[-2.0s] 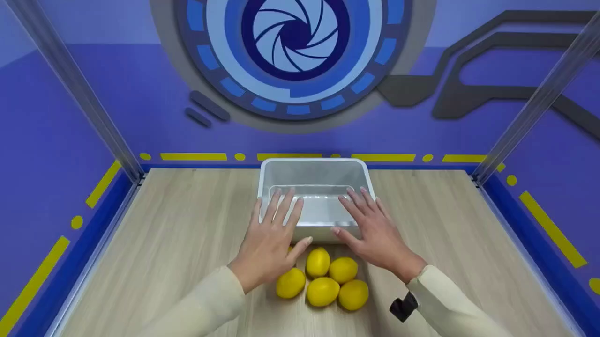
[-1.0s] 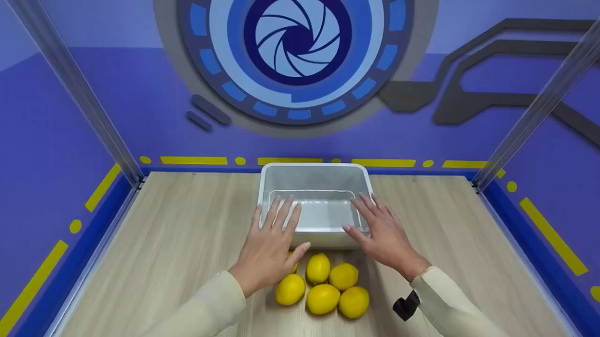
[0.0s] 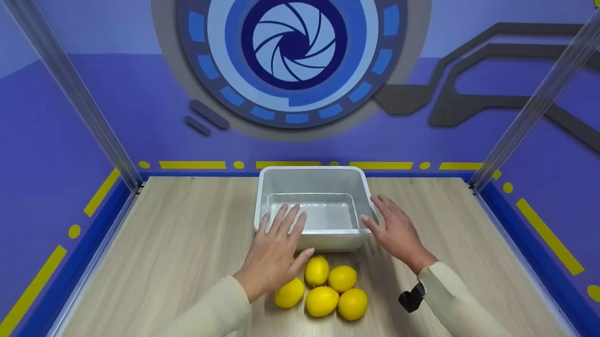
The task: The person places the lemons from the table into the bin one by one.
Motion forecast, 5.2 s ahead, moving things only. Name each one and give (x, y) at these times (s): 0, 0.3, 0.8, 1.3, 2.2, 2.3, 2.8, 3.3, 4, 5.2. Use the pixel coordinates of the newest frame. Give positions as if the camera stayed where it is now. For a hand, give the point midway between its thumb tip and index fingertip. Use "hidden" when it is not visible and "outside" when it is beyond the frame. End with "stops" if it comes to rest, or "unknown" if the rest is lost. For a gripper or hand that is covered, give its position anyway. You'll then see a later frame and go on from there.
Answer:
left hand: (312, 234) (313, 236) (314, 241) (313, 248) (311, 255) (311, 255) (311, 261) (309, 266) (307, 271) (306, 283)

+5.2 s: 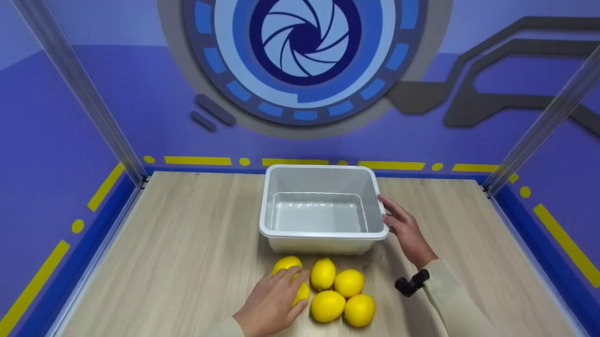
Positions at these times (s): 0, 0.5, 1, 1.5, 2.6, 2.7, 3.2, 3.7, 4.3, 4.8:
left hand: (312, 288) (310, 291) (310, 292) (309, 298) (309, 308) stops

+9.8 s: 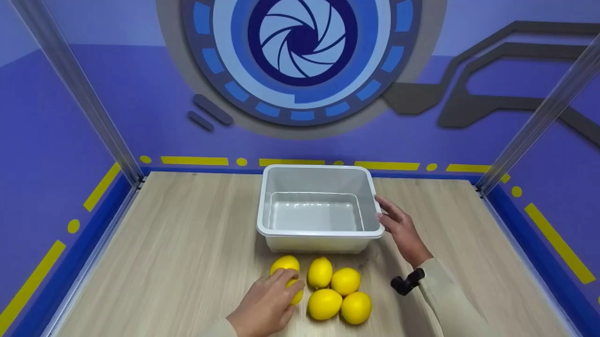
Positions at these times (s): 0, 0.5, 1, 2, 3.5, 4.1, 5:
yellow lemon: (289, 291) (289, 289) (288, 287) (285, 273) (284, 262) (281, 255) (279, 249)
left hand: (302, 296) (302, 294) (301, 292) (297, 278) (297, 265) (295, 260) (292, 254)

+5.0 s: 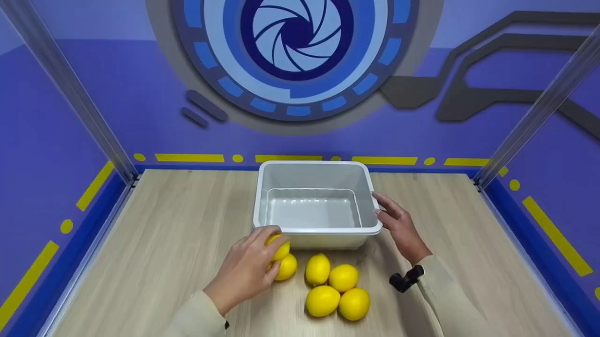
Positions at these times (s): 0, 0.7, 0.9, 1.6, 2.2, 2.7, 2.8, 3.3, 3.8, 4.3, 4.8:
yellow lemon: (276, 247) (274, 242) (274, 240) (275, 236) (274, 233) (274, 232) (274, 231) (274, 228) (275, 227) stops
left hand: (289, 252) (289, 247) (288, 245) (286, 240) (285, 237) (285, 235) (286, 234) (285, 232) (286, 231) (288, 229) (289, 227)

